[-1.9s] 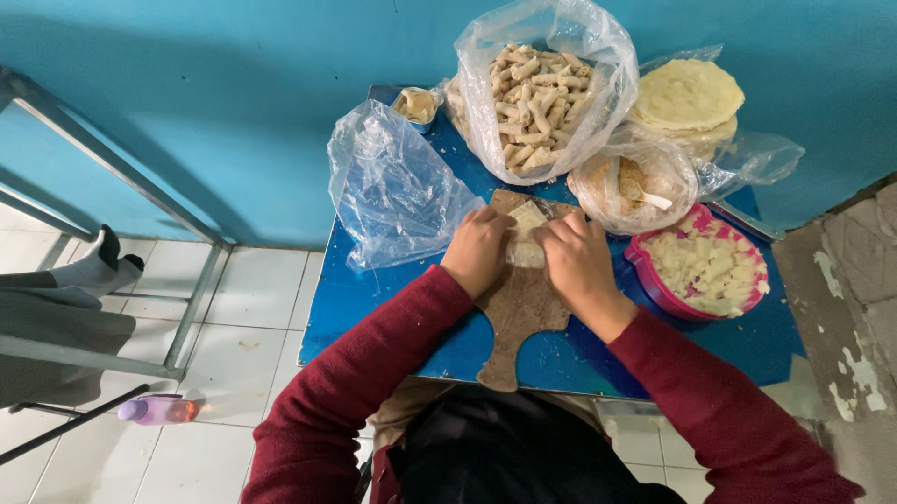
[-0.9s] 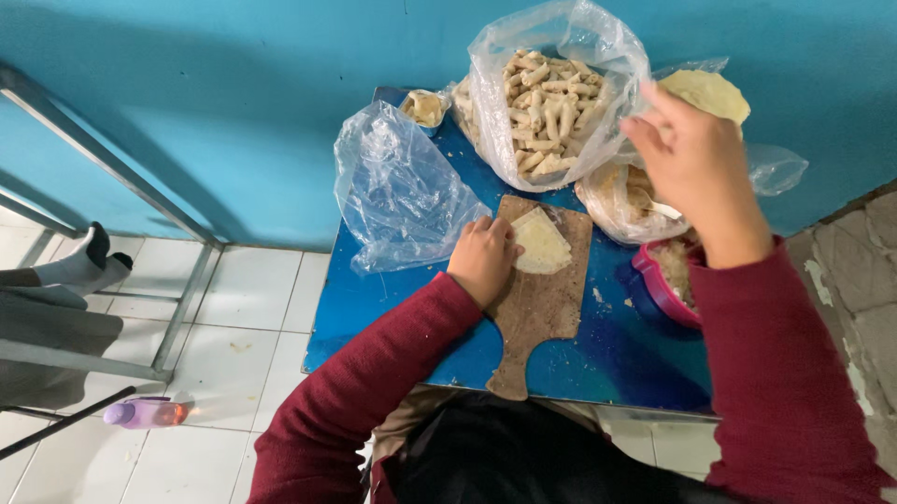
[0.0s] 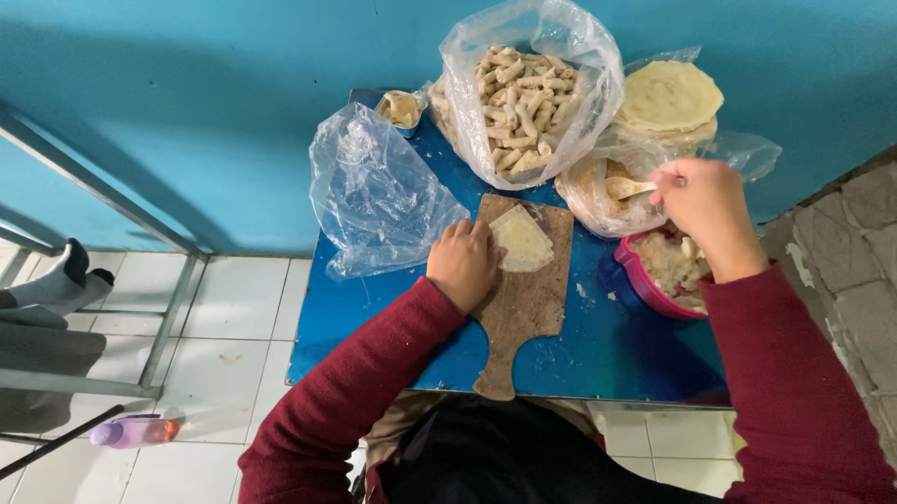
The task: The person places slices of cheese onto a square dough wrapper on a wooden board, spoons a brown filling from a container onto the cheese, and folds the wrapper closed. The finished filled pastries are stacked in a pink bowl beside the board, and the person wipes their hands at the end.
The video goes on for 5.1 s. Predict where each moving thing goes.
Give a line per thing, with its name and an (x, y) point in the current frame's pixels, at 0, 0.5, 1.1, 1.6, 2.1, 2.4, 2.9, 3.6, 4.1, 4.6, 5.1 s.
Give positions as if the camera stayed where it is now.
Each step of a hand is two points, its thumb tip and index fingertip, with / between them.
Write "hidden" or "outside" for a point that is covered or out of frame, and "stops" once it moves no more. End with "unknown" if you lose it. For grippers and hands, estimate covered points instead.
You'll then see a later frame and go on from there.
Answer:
white plastic spoon: (634, 188) (630, 197) (533, 244) (586, 224) (638, 204) stops
left hand: (501, 251)/(486, 242) (504, 247)/(494, 238) (499, 246)/(493, 230) (509, 240)/(512, 227) (513, 256)/(523, 234) (513, 251)/(513, 247) (513, 262)/(520, 248) (513, 245)/(509, 241) stops
right hand: (663, 175)/(652, 176) (671, 194)/(657, 193) (580, 272)/(562, 256) (588, 217)/(590, 204) (542, 257)/(549, 248) (540, 253)/(549, 246) (546, 246)/(539, 230) (530, 247)/(541, 245) (526, 250)/(532, 243) (529, 236)/(530, 232) (530, 236)/(533, 237)

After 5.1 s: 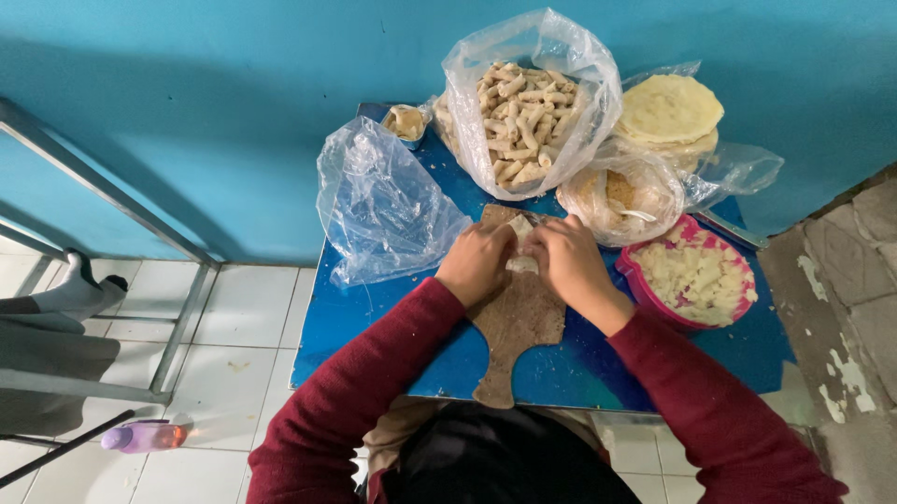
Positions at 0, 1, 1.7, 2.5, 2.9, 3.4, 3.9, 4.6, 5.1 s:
white plastic spoon: (638, 214) (638, 214) (629, 208) (620, 201) (632, 195) (627, 199) (648, 197) (525, 288) (629, 202)
small dough wrapper piece: hidden (515, 256) (526, 246) (554, 254) (546, 265) (536, 275) (513, 274) stops
left hand: (505, 257)/(508, 247) (502, 247)/(489, 229) (507, 244)/(505, 232) (543, 261)/(550, 236) (534, 262)/(539, 229) (514, 274)/(519, 240) (492, 281)/(484, 272) (491, 281)/(479, 279) (501, 278)/(499, 268)
right hand: (528, 246)/(532, 246) (528, 238)/(525, 230) (537, 113)/(550, 75) (639, 203)/(643, 201) (645, 180)/(643, 178) (638, 183)/(634, 181) (686, 193)/(676, 193) (565, 317)/(543, 295) (635, 222)/(639, 199)

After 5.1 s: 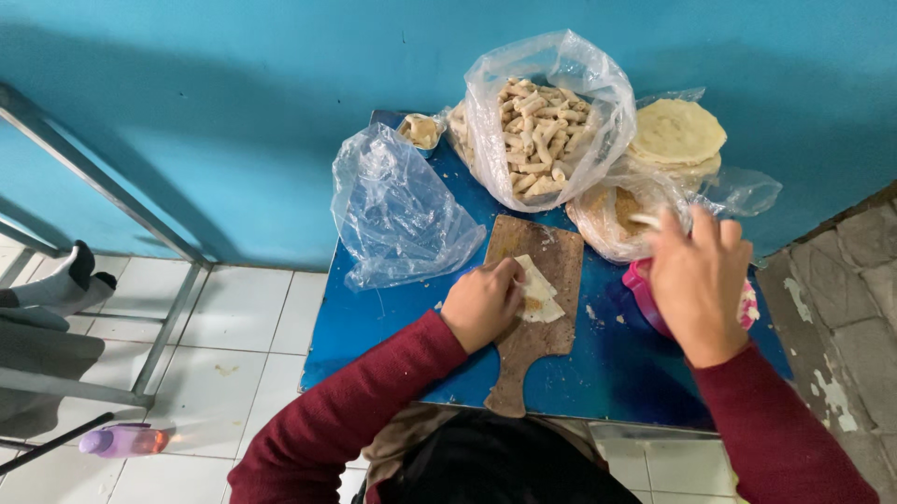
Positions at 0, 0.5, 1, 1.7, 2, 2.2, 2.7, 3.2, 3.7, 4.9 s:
small dough wrapper piece: (535, 287) (531, 285) (530, 282) (526, 275) (526, 273) (526, 272) (526, 271) (528, 269) (522, 263) hidden
small dough wrapper piece: (548, 312) (548, 312) (548, 312) (548, 312) (548, 312) (548, 312) (548, 312) (548, 312) (548, 312) (532, 285)
left hand: (517, 288)/(516, 278) (521, 295)/(528, 282) (522, 303)/(528, 297) (525, 296)/(520, 289) (519, 293)/(521, 287) (518, 297)/(519, 287) (517, 293)/(519, 281) (519, 285)/(520, 277) (506, 271)/(506, 260) (502, 286)/(534, 254)
right hand: (653, 239)/(659, 216) (548, 306)/(557, 294) (552, 308)/(546, 293) (538, 296)/(546, 292) (538, 298)/(537, 289) (539, 297)/(539, 289) (539, 287)/(538, 284) (536, 282)/(541, 277) (543, 279)/(537, 271) (655, 232)/(656, 224)

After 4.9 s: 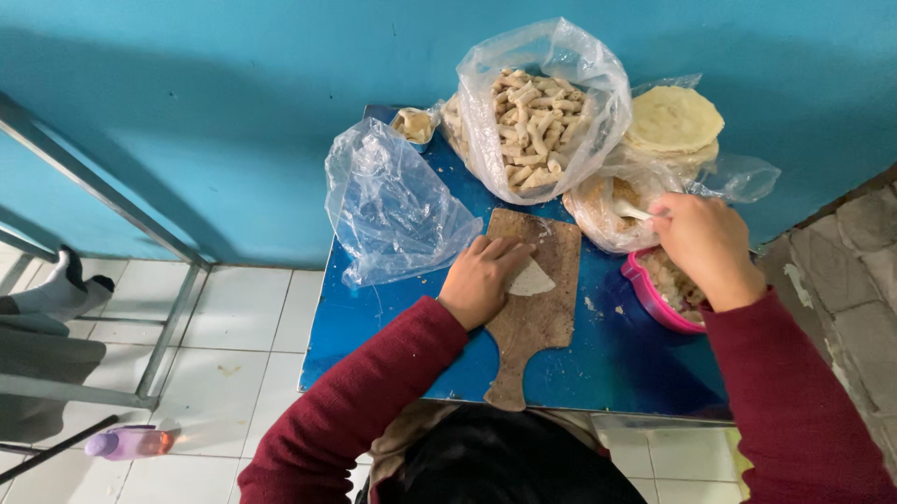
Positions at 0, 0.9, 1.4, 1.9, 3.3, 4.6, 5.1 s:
white plastic spoon: (632, 211) (640, 209) (606, 230) (541, 265) (632, 213) stops
small dough wrapper piece: (530, 277) (525, 272) (525, 272) (525, 272) (527, 273) (521, 261) (520, 258)
left hand: (500, 279)/(531, 246) (500, 267)/(487, 265) (505, 270)/(495, 256) (502, 269)/(498, 253) (514, 276)/(523, 251) (512, 268)/(514, 261) (509, 264)/(509, 259)
right hand: (653, 220)/(654, 212) (656, 196)/(659, 196) (648, 230)/(639, 233) (570, 273)/(567, 263) (546, 274)/(549, 262) (528, 270)/(533, 263) (526, 266)/(529, 260)

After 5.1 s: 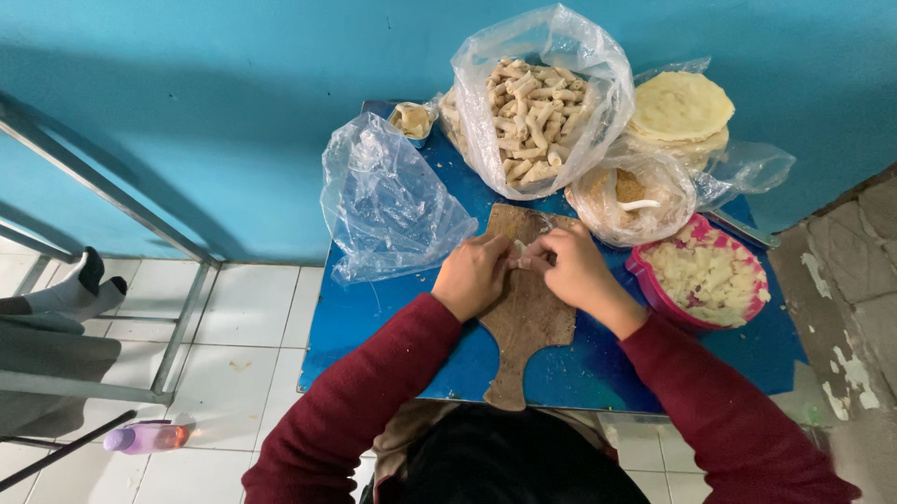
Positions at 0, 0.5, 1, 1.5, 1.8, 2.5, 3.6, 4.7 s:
left hand: (507, 261)/(507, 255) (511, 264)/(508, 261) (510, 260)/(508, 254) (505, 257)/(511, 230) (514, 269)/(526, 250) (608, 165)/(613, 144) outside (658, 184)/(619, 203)
right hand: (525, 262)/(528, 256) (530, 257)/(530, 253) (525, 253)/(525, 247) (535, 247)/(520, 231) (534, 255)/(530, 229) outside (895, 502)/(895, 499) (676, 113)/(684, 101)

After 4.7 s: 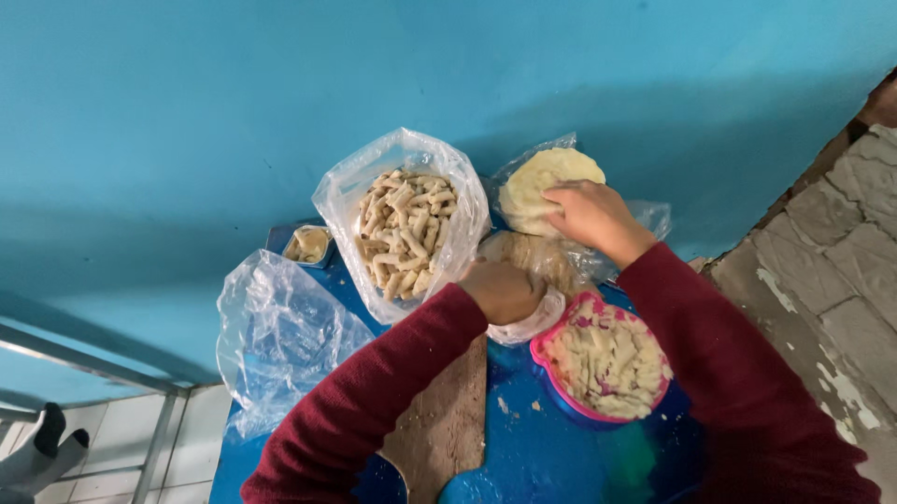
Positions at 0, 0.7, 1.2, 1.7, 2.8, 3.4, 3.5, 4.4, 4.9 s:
stack of round dough wrappers: (549, 186) (703, 114) (832, 90) (877, 81) (368, 435) (345, 454) stops
plastic bag of dough wrappers: (582, 245) (565, 199) (576, 201) (627, 151) outside outside outside (326, 478) outside
left hand: (540, 281)/(516, 299) (587, 233)/(589, 228) (602, 197)/(592, 189) (595, 58)/(609, 55) (292, 495)/outside outside outside outside/(205, 470) outside
right hand: (539, 209)/(546, 195) (757, 92)/(743, 93) outside outside (427, 493)/(404, 438) outside/(397, 497) outside (389, 416)/(381, 399) (405, 485)/(386, 448)

